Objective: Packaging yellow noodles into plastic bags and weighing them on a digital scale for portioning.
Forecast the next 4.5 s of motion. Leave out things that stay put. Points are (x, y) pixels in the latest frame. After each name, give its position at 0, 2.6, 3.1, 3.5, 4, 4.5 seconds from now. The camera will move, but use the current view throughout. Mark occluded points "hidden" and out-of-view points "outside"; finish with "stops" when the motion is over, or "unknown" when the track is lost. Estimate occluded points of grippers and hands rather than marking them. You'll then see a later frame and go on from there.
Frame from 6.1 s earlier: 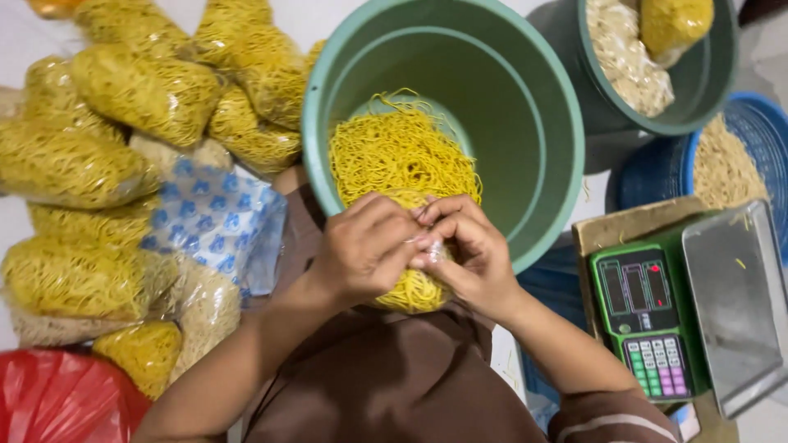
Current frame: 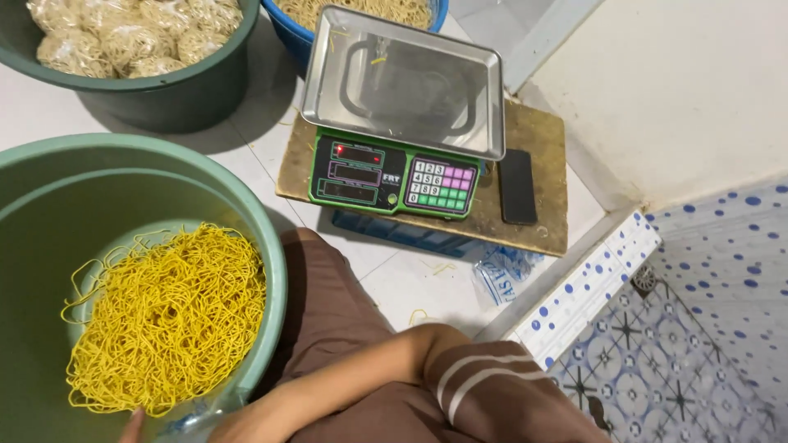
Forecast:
empty clear plastic bag: hidden (204, 381) (185, 304) (166, 343) (190, 335) (185, 328)

